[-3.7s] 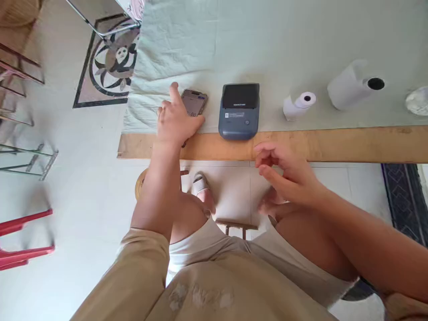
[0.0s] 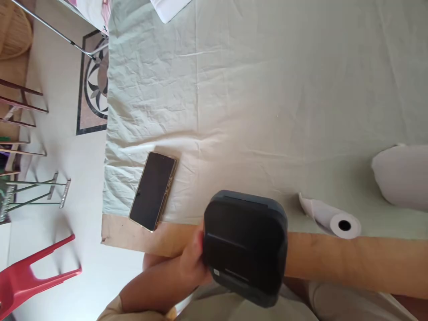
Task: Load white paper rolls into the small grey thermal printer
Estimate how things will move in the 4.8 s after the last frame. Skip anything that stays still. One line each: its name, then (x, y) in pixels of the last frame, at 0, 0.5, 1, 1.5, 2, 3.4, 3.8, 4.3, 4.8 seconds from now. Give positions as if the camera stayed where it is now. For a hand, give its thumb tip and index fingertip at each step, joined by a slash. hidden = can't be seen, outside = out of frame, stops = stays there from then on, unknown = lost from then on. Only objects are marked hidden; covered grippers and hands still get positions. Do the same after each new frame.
small grey thermal printer: hidden (263, 254) (265, 242) (267, 232) (245, 215) (257, 227) (256, 228) (264, 241) (258, 252)
white paper roll with wide black core: (405, 176) (405, 176) (405, 176) (405, 176) (405, 176) outside outside hidden (270, 239)

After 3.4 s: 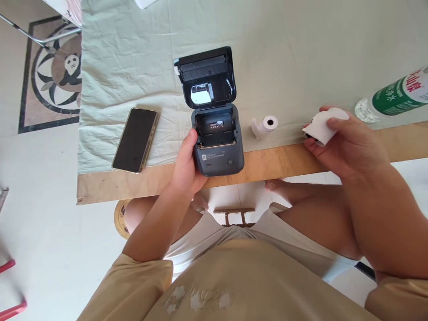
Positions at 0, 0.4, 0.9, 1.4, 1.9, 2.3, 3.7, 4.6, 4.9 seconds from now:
small grey thermal printer: (217, 136) (217, 136) (221, 138) (216, 141) (222, 142) (227, 140) (226, 147) (225, 146) (228, 144)
white paper roll with wide black core: (326, 126) (315, 127) (255, 118) (215, 133) (216, 148) (228, 164) (216, 176) (232, 152) (252, 136)
left hand: (195, 122)/(213, 125) (192, 123)/(211, 125) (206, 128)/(213, 132) (199, 130)/(211, 131) (222, 155)/(214, 130) (229, 169)/(214, 125) (194, 125)/(210, 145) (223, 139)/(225, 134) (215, 137)/(221, 135)
right hand: (319, 121)/(319, 112) (313, 121)/(309, 113) (265, 135)/(250, 93) (238, 131)/(223, 137) (240, 147)/(232, 116) (246, 145)/(234, 127) (238, 167)/(241, 112) (242, 147)/(235, 138) (257, 152)/(261, 104)

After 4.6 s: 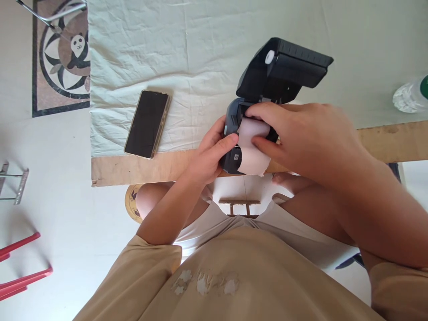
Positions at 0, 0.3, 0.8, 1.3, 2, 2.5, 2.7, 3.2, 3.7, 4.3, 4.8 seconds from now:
white paper roll with wide black core: (254, 136) (302, 107) (358, 85) (328, 93) stops
white paper roll with narrow core: (289, 112) (289, 112) (289, 112) (289, 112) (308, 107) (261, 119) (258, 119) (244, 135) (249, 139) (244, 165) (245, 165)
left hand: (246, 120)/(243, 118) (236, 119)/(239, 119) (228, 121)/(236, 122) (225, 120)/(235, 123) (224, 122)/(233, 122) (233, 122)/(236, 118) (234, 124)/(236, 118) (237, 133)/(232, 117) (244, 151)/(235, 116) (234, 142)/(237, 121) (233, 136)/(238, 124)
right hand: (260, 134)/(252, 124) (284, 136)/(295, 80) (318, 104)/(335, 86) (290, 124)/(302, 87) (300, 110)/(298, 82) (262, 127)/(246, 110) (262, 119)/(254, 121) (242, 165)/(245, 165) unknown

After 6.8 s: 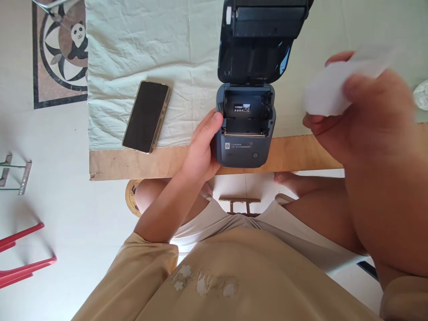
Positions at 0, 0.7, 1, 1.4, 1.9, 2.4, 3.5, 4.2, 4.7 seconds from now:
small grey thermal printer: (245, 120) (240, 120) (242, 120) (241, 120) (241, 124) (240, 123) (248, 132) stops
white paper roll with wide black core: (348, 91) (348, 91) (344, 87) (366, 70) (261, 111) (242, 127) (243, 165) (243, 160) (243, 161)
white paper roll with narrow core: (334, 89) (290, 102) stops
left hand: (209, 95)/(237, 117) (206, 100)/(228, 114) (209, 100)/(230, 113) (213, 108)/(231, 111) (221, 110)/(233, 112) (216, 117)/(229, 112) (240, 136)/(231, 116) (242, 137)/(235, 119) (240, 127)/(234, 120)
right hand: (314, 86)/(325, 72) (289, 114)/(311, 66) (315, 104)/(347, 64) (326, 88)/(383, 29) (265, 123)/(254, 97) (248, 139)/(244, 145) (251, 151)/(255, 99) (250, 148)/(256, 97) (250, 146)/(255, 97)

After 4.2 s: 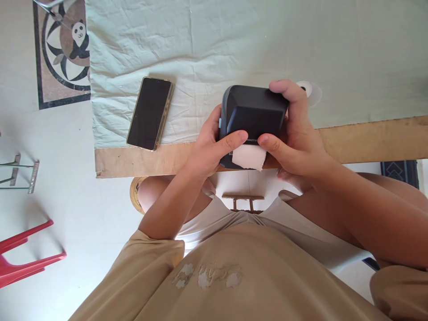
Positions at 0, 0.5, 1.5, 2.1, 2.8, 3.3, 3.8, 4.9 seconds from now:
white paper roll with wide black core: (249, 155) (249, 156) (244, 152) (258, 121) (335, 75) (403, 47) (372, 54) (372, 54)
white paper roll with narrow core: (308, 93) (308, 93) (308, 93) (308, 93) (308, 93) (308, 93) (308, 93) (315, 88)
left hand: (248, 131)/(240, 114) (246, 121)/(238, 114) (209, 99)/(223, 124) (233, 105)/(242, 104) (231, 108)/(238, 106) (230, 102)/(238, 107) stops

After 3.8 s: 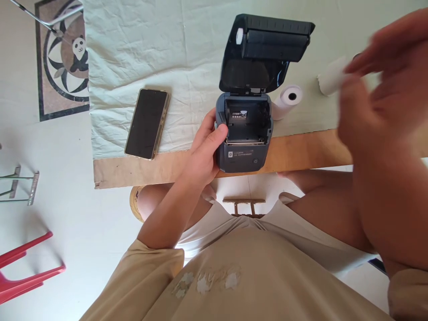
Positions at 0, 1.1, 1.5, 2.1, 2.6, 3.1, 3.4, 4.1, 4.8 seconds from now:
white paper roll with narrow core: (287, 100) (304, 95) (302, 96) (278, 105) (250, 126) (250, 137) (251, 140) (249, 157) (245, 160)
left hand: (223, 110)/(231, 113) (223, 111)/(231, 114) (221, 115)/(230, 115) (223, 119)/(230, 115) (220, 124)/(231, 116) (241, 157)/(232, 108) (242, 152)/(224, 102) (234, 150)/(222, 100) (232, 136)/(230, 110)
right hand: (314, 95)/(341, 47) (302, 84)/(297, 83) (289, 92)/(302, 74) (259, 126)/(258, 98) (268, 123)/(259, 134) (279, 121)/(282, 88) (267, 123)/(272, 104) (253, 142)/(257, 102) (250, 147)/(244, 97)

